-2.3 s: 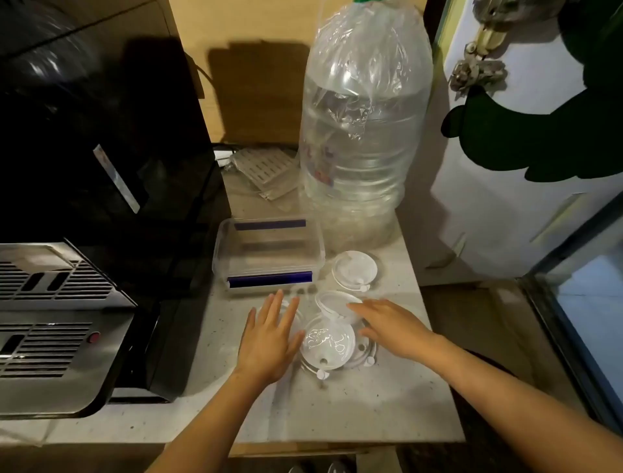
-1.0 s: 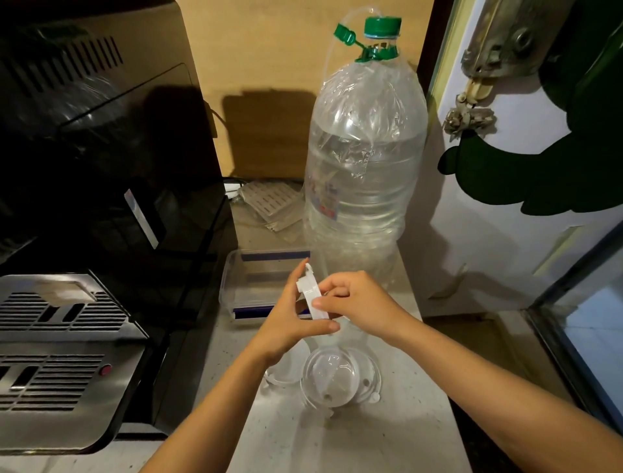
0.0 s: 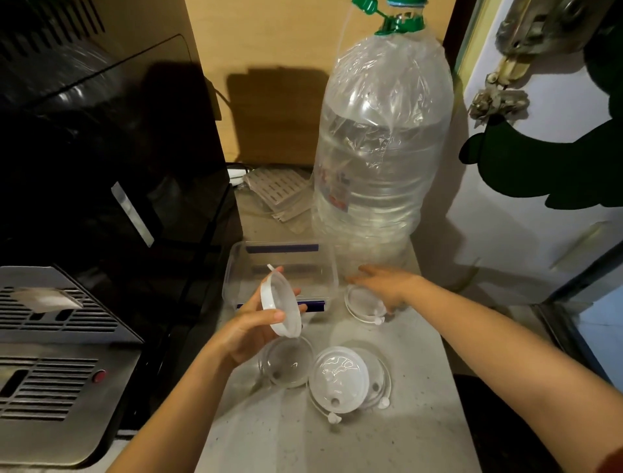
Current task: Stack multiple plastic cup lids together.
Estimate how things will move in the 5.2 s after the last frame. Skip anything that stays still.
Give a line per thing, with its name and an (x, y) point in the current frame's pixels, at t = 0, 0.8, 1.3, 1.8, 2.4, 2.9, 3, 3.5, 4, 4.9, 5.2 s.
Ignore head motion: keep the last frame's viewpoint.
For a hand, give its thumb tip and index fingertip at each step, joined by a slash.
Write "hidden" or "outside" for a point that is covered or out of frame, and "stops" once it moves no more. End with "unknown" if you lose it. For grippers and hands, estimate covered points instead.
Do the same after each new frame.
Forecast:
white plastic cup lid: (281, 304) (281, 295) (296, 268) (298, 257) (295, 274) (254, 301) (245, 307) (231, 323) (236, 314) (271, 283) (275, 279)
white plastic cup lid: (365, 303) (367, 296) (361, 232) (320, 257) (306, 274) (262, 299) (253, 305) (240, 320) (244, 311) (278, 281) (281, 279)
white plastic cup lid: (287, 360) (287, 360) (287, 360) (287, 360) (287, 360) (287, 360) (287, 360) (275, 370) (272, 355) (302, 285) (292, 283)
left hand: (291, 324)/(292, 269) (294, 314)/(289, 261) (314, 296)/(307, 237) (334, 298)/(322, 227) (321, 308)/(317, 241) (278, 326)/(278, 275) (262, 329)/(264, 282) (260, 355)/(247, 289) (258, 338)/(254, 283) (304, 315)/(300, 250) (308, 312)/(298, 244)
right hand: (392, 310)/(349, 276) (394, 311)/(347, 272) (352, 264)/(352, 191) (303, 264)/(312, 211) (287, 272)/(291, 231) (295, 332)/(295, 281) (303, 369)/(290, 316) (288, 389)/(257, 334) (277, 379)/(255, 309) (286, 286)/(292, 241) (273, 284)/(279, 239)

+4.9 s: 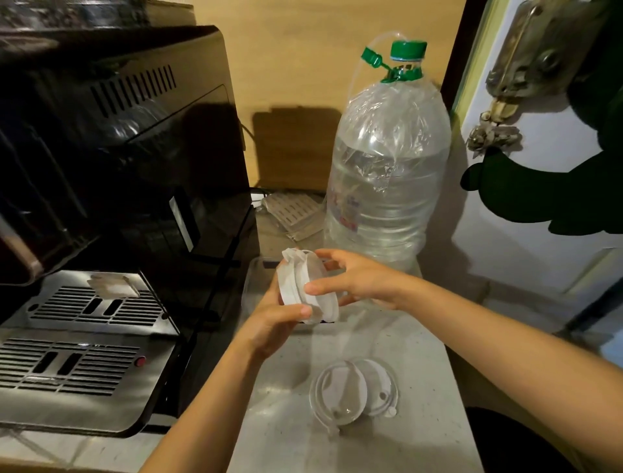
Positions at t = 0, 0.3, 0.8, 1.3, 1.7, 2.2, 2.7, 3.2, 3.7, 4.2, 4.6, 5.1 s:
white plastic cup lid: (289, 286) (292, 283) (286, 295) (272, 338) (269, 349) (265, 328) (284, 302) (284, 301) (283, 309) (285, 329) (277, 335) (279, 332)
white plastic cup lid: (295, 285) (298, 283) (292, 294) (278, 338) (275, 348) (271, 327) (290, 301) (290, 300) (289, 309) (291, 330) (283, 335) (285, 332)
white plastic cup lid: (316, 286) (309, 282) (301, 294) (286, 337) (283, 347) (279, 325) (296, 300) (296, 300) (295, 309) (297, 329) (289, 334) (291, 332)
white plastic cup lid: (339, 394) (339, 394) (339, 394) (339, 394) (334, 403) (332, 340) (310, 300) (303, 299) (302, 309) (303, 329) (295, 334) (296, 331)
left hand: (318, 313)/(314, 259) (321, 310)/(313, 255) (315, 321)/(308, 273) (296, 364)/(289, 309) (295, 374)/(285, 318) (293, 355)/(283, 297) (316, 331)/(298, 264) (319, 330)/(302, 262) (321, 339)/(298, 272) (316, 351)/(297, 299) (310, 356)/(290, 302) (310, 353)/(292, 301)
right hand: (303, 288)/(308, 252) (292, 286)/(296, 250) (287, 301)/(300, 261) (361, 410)/(310, 352) (366, 416)/(307, 371) (341, 376)/(317, 314) (308, 316)/(304, 269) (295, 317)/(294, 265) (316, 341)/(310, 281) (340, 386)/(362, 344) (336, 405)/(356, 363) (340, 389)/(350, 356)

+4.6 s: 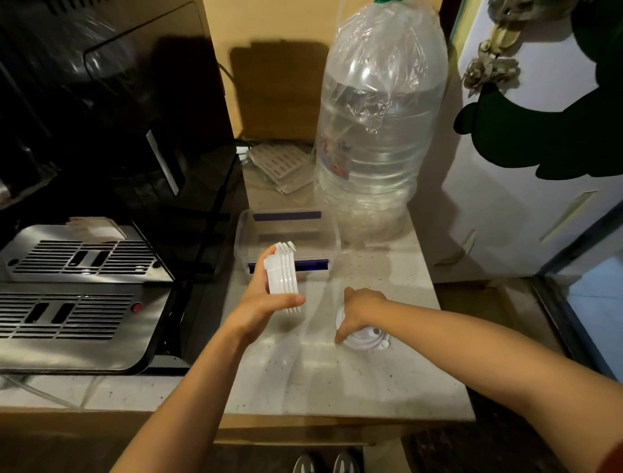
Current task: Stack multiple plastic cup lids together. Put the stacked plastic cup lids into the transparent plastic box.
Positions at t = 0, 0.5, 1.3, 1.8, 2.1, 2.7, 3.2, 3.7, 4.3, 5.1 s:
white plastic cup lid: (274, 278) (275, 275) (276, 231) (279, 228) (281, 227) (286, 223) (284, 207) hidden hidden hidden
white plastic cup lid: (279, 278) (281, 275) (282, 229) (285, 227) (287, 225) (292, 222) (292, 207) hidden hidden hidden
white plastic cup lid: (285, 277) (287, 275) (287, 228) (291, 226) (293, 225) (298, 222) (298, 207) hidden hidden hidden
white plastic cup lid: (291, 276) (292, 273) (294, 224) (298, 222) (300, 221) (305, 218) (305, 204) hidden hidden hidden
white plastic cup lid: (362, 330) (360, 321) (333, 164) (306, 172) (302, 181) (315, 208) (315, 195) hidden hidden hidden
left hand: (306, 295)/(284, 247) (307, 293)/(286, 246) (309, 248)/(293, 207) (299, 212)/(303, 187) (303, 217)/(308, 192) (321, 241)/(307, 198) (320, 231)/(281, 172) (309, 234)/(289, 172) (293, 244)/(276, 196) (284, 259)/(272, 227)
right hand: (332, 342)/(350, 305) (335, 328)/(344, 299) (328, 174)/(352, 158) (303, 218)/(315, 180) (299, 233)/(305, 179) (305, 251)/(302, 186) (307, 247)/(297, 186) (305, 226)/(294, 182) (302, 237)/(299, 210) (303, 250)/(298, 227)

